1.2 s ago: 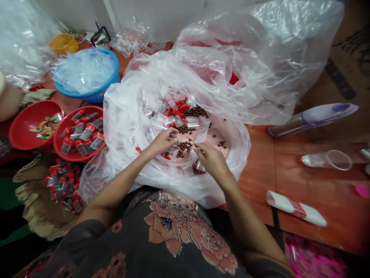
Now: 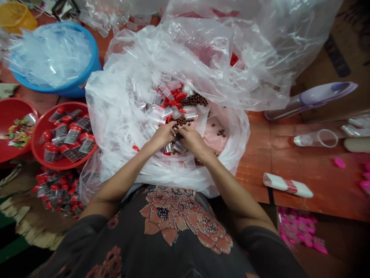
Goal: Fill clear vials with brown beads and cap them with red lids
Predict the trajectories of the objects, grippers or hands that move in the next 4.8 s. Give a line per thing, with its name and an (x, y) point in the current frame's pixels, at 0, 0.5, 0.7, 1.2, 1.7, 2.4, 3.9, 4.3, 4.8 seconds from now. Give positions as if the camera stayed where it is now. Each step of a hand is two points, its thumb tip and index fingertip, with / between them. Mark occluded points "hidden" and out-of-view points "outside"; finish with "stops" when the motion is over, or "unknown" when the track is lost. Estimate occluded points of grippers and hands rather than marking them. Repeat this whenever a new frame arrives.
clear vial of brown beads: (176, 133) (183, 130) (184, 129) (180, 138) (164, 137) (161, 131) (172, 154) (179, 163) (173, 159)
red vial lid: hidden hidden hidden hidden hidden (165, 107) (180, 149) (180, 155) (176, 153)
left hand: (172, 137)/(180, 127) (182, 139)/(186, 125) (184, 137)/(186, 124) (180, 143)/(182, 131) (167, 142)/(167, 130) (165, 138)/(164, 126) (179, 159)/(182, 150) (179, 146)/(185, 143) (171, 140)/(179, 136)
right hand: (182, 138)/(174, 132) (179, 133)/(185, 125) (184, 131)/(188, 123) (186, 139)/(185, 135) (192, 122)/(189, 119) (167, 111)/(165, 105) (179, 159)/(175, 145) (170, 169)/(177, 154) (183, 153)/(183, 140)

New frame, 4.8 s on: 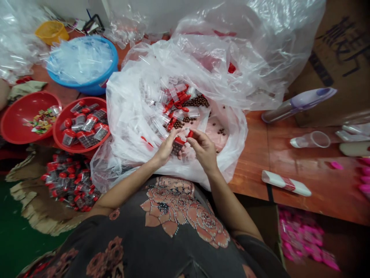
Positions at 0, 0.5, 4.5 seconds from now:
left hand: (177, 127)/(184, 128) (177, 129)/(182, 127) (70, 136)/(43, 126)
right hand: (187, 139)/(187, 129) (172, 152)/(174, 131) (189, 135)/(184, 134)

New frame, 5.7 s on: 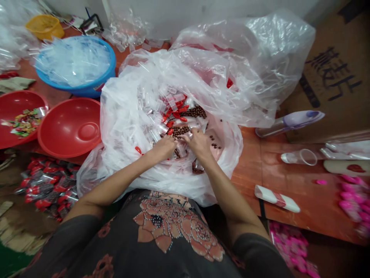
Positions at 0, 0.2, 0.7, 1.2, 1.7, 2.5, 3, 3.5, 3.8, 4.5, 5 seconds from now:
clear vial of brown beads: (186, 136) (187, 134) (181, 135) (175, 137) (172, 137) (168, 139) (166, 140) (172, 150) (171, 153) (154, 141) (157, 146)
left hand: (173, 144)/(175, 145) (170, 140)/(172, 139) (171, 141)/(170, 139) (170, 139)/(169, 139) (159, 129)/(166, 125) (170, 148)/(174, 134) (167, 148)/(172, 134) (171, 154)/(179, 145) (172, 160)/(179, 150) (157, 146)/(158, 136) (160, 148)/(164, 140)

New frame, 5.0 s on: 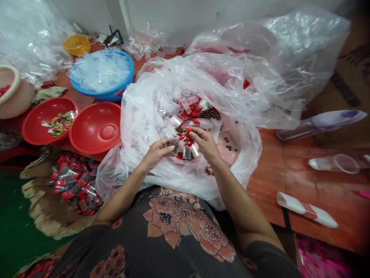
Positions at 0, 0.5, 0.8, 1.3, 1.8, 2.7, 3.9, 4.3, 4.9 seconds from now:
clear vial of brown beads: (172, 145) (185, 153) (186, 154) (189, 157) (193, 159) (186, 166) (182, 164) (176, 161) (132, 141)
red vial lid: (189, 131) (194, 145) (190, 149) (192, 153) (197, 154) (190, 161) (184, 156) (179, 153) (133, 141)
left hand: (176, 147)/(179, 140) (187, 159)/(191, 151) (187, 162)/(193, 153) (191, 164)/(196, 156) (197, 167)/(201, 157) (194, 158)/(198, 152) (188, 148)/(192, 153) (180, 152)/(185, 150) (117, 116)/(118, 111)
right hand: (189, 132)/(185, 129) (202, 145)/(202, 135) (197, 159)/(195, 148) (198, 166)/(196, 158) (202, 163)/(204, 156) (198, 163)/(202, 155) (178, 171)/(183, 154) (169, 178)/(176, 158) unknown

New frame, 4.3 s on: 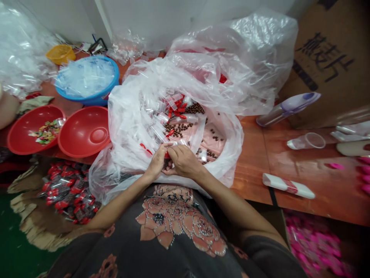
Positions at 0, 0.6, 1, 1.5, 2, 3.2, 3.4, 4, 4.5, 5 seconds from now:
clear vial of brown beads: (168, 157) (123, 143) (93, 133) stops
red vial lid: (169, 149) (123, 142) (91, 138) stops
clear vial of brown beads: hidden hidden hidden (175, 137) (173, 135) (176, 128) (176, 130) (184, 129) (176, 126) (172, 132)
left hand: (167, 145)/(173, 144) (104, 116)/(105, 112) (173, 135)/(177, 137) (168, 132)/(173, 124) (163, 129)/(161, 123) unknown

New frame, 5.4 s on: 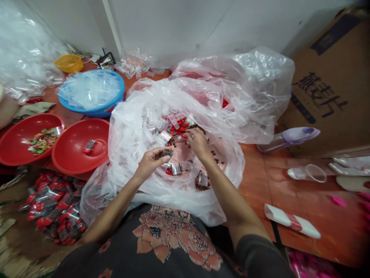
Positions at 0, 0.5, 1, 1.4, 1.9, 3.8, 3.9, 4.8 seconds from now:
clear vial of brown beads: (166, 154) (173, 155) (176, 163) (176, 167) (179, 169) hidden hidden (90, 144)
red vial lid: hidden (188, 139) (181, 156) (176, 160) (181, 161) hidden hidden (87, 149)
left hand: (171, 158)/(172, 150) (176, 160)/(178, 153) (183, 170)/(184, 164) (181, 172)/(182, 169) (182, 177)/(185, 169) (95, 142)/(110, 135) (106, 139)/(109, 129) (163, 149)/(161, 150)
right hand: (187, 134)/(184, 132) (190, 138)/(186, 134) (183, 164)/(178, 154) (175, 177)/(177, 159) (186, 170)/(180, 161) (204, 183)/(195, 179) (206, 187)/(191, 181) (180, 150)/(175, 147)

